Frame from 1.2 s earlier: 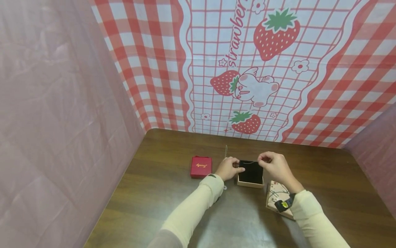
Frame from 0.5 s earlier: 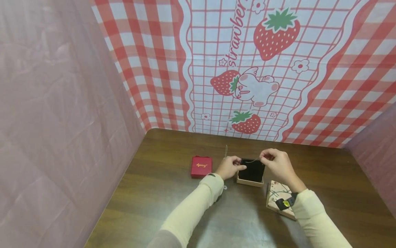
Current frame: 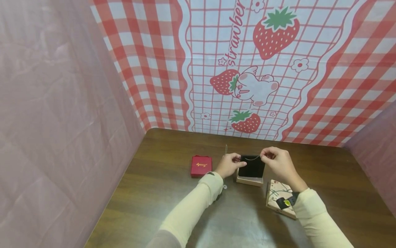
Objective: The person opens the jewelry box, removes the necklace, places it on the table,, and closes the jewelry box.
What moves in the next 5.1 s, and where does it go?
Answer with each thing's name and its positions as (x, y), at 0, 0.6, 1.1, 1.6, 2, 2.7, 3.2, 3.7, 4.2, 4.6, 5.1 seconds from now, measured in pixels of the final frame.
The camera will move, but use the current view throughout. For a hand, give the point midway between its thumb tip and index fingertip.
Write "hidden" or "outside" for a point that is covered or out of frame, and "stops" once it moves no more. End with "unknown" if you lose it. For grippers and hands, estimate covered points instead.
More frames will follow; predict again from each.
thin chain necklace: (253, 159) (254, 154) (254, 153) (255, 153) (253, 150) (254, 147) (257, 145) (268, 150) stops
black velvet insert pad: (251, 167) (252, 167) (253, 168) (255, 172) (257, 175) (257, 172) (255, 170) (253, 168) stops
right hand: (265, 156) (265, 151) (265, 150) (262, 148) (257, 146) (262, 139) (265, 140) (272, 137) (273, 138) (274, 138) (278, 136)

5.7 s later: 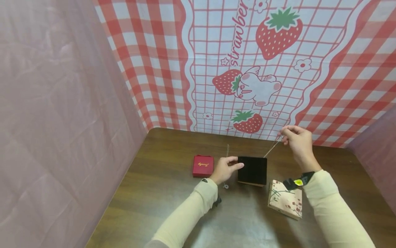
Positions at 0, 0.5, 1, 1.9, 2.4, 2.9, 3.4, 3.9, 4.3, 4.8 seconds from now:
thin chain necklace: (273, 146) (279, 140) (277, 144) (283, 132) (270, 149) (270, 155) (271, 158) (271, 159) (271, 161) (270, 163)
right hand: (283, 129) (288, 126) (286, 128) (293, 118) (279, 149) (275, 163) (271, 170) (272, 174) (275, 177) (279, 176)

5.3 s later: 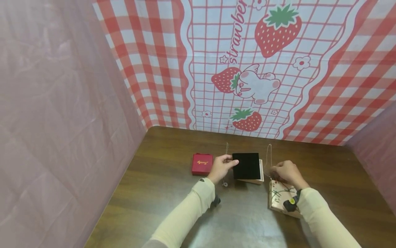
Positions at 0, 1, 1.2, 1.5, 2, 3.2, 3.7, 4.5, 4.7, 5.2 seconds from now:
right hand: (276, 172) (275, 159) (272, 158) (270, 156) (264, 155) (252, 166) stops

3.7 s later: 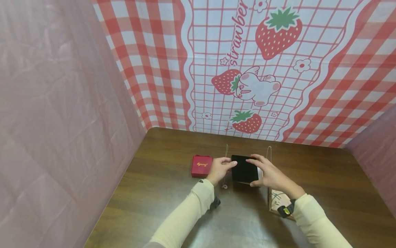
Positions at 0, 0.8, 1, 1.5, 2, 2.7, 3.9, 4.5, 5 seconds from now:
left hand: (238, 161) (238, 160) (239, 160) (238, 159) (241, 161) (245, 163) (244, 166) stops

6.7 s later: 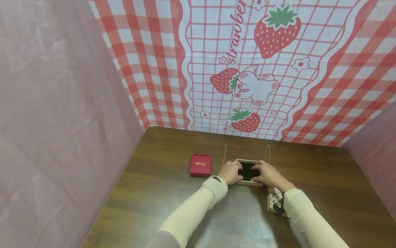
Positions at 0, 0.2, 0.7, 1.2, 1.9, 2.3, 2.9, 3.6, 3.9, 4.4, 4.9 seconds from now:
left hand: (246, 173) (246, 173) (246, 173) (246, 174) (247, 173) (246, 171) (243, 165) (243, 170) stops
right hand: (253, 174) (253, 174) (254, 176) (254, 176) (254, 176) (254, 176) (254, 176) (255, 175) (256, 172) (263, 170) (267, 172)

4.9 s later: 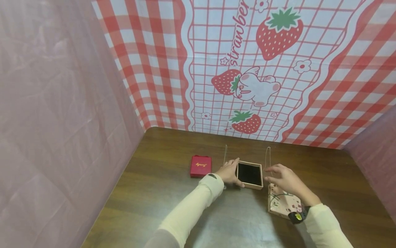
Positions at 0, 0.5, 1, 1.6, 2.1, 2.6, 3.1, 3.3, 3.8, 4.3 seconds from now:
right hand: (268, 174) (276, 181) (280, 192) (286, 199) (286, 200) (284, 201) (284, 200) (285, 200) (286, 199) (287, 195)

